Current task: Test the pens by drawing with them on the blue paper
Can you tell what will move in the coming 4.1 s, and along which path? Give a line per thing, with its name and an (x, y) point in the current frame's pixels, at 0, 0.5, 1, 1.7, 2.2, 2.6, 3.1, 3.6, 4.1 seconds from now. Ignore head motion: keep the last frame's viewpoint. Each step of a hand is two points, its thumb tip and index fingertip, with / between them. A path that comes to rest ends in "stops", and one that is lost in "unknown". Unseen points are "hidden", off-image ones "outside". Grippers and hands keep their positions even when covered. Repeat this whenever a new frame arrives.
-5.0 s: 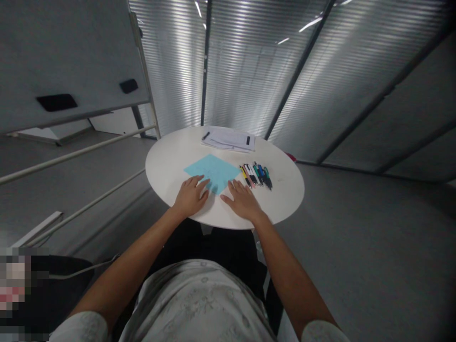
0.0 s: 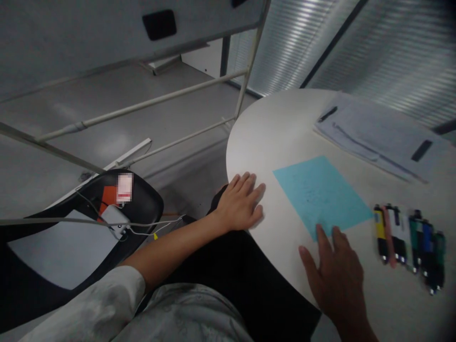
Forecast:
bunch of assorted pens: (418, 244) (418, 244) (418, 244) (418, 244) (418, 244) (418, 244) (418, 244) (418, 244) (415, 231)
yellow pen with black grip: (380, 234) (380, 234) (380, 234) (380, 234) (380, 234) (380, 234) (380, 234) (380, 234) (378, 219)
white pen with black grip: (397, 235) (397, 235) (397, 235) (397, 235) (397, 235) (397, 235) (397, 235) (397, 235) (400, 223)
left hand: (262, 208)/(265, 186) (263, 208)/(265, 185) (263, 208)/(264, 184) (262, 208)/(264, 185) (293, 205)/(296, 184) (293, 205)/(292, 184) (303, 206)/(307, 184) stops
right hand: (304, 250)/(320, 227) (302, 248)/(315, 225) (304, 244)/(317, 225) (302, 245)/(315, 227) (309, 249)/(326, 231) (332, 242)/(342, 223) (325, 223)/(338, 208) (347, 228)/(352, 215) (387, 230)/(436, 240)

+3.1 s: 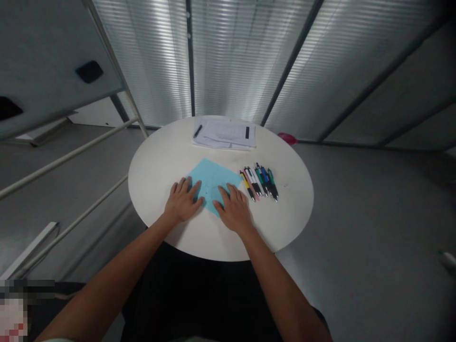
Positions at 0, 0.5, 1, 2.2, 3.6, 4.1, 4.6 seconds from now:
bunch of assorted pens: (263, 182) (263, 182) (260, 175) (244, 164) (148, 163) (153, 161) (156, 161)
left hand: (203, 199)/(200, 182) (202, 198)/(199, 183) (201, 199)/(199, 183) (195, 189)/(195, 179) (155, 166)/(150, 162) (160, 162)/(148, 159) (166, 162)/(150, 159)
right hand: (216, 202)/(220, 187) (226, 197)/(226, 187) (248, 184)/(266, 175) (240, 178)/(249, 162) (227, 181)/(222, 179) (224, 182)/(222, 179) (222, 184)/(219, 177)

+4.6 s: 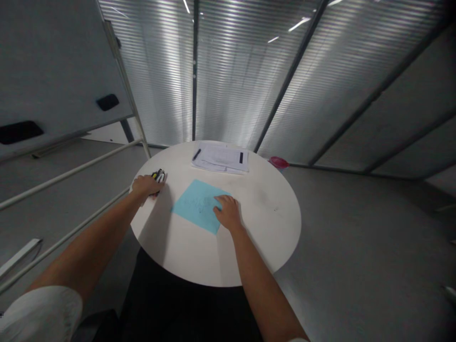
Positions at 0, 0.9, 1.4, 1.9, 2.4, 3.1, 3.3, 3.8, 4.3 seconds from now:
blue paper sheet: (203, 204) (194, 186) (189, 185) stops
left hand: (166, 183)/(151, 179) (168, 186)/(156, 176) (168, 185)/(155, 175) (196, 217)/(197, 200) (200, 231)/(200, 211) (196, 238)/(197, 217) (196, 236)/(197, 216) (197, 224)/(197, 207) unknown
right hand: (217, 206)/(214, 199) (203, 196)/(203, 187) (213, 199)/(212, 192) (238, 224)/(242, 210) (229, 231)/(236, 214) (236, 239)/(241, 221) stops

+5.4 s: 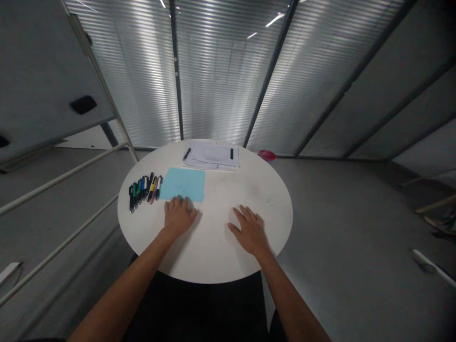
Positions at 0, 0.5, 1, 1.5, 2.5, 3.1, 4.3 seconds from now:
blue paper sheet: (183, 184) (219, 196) (220, 198) (215, 199) stops
white pen with black grip: (158, 187) (158, 187) (158, 187) (172, 192) (177, 191) (182, 189) (211, 193)
left hand: (195, 210)/(188, 198) (229, 227)/(228, 216) (200, 217)/(203, 206) (189, 210)/(190, 202) (176, 203)/(174, 198) (172, 196)/(174, 195) (197, 187)/(199, 188)
right hand: (231, 224)/(235, 209) (236, 221)/(237, 209) (235, 224)/(231, 211) (235, 223)/(237, 210) (235, 222)/(236, 211) (236, 222)/(237, 209) (227, 191)/(226, 191)

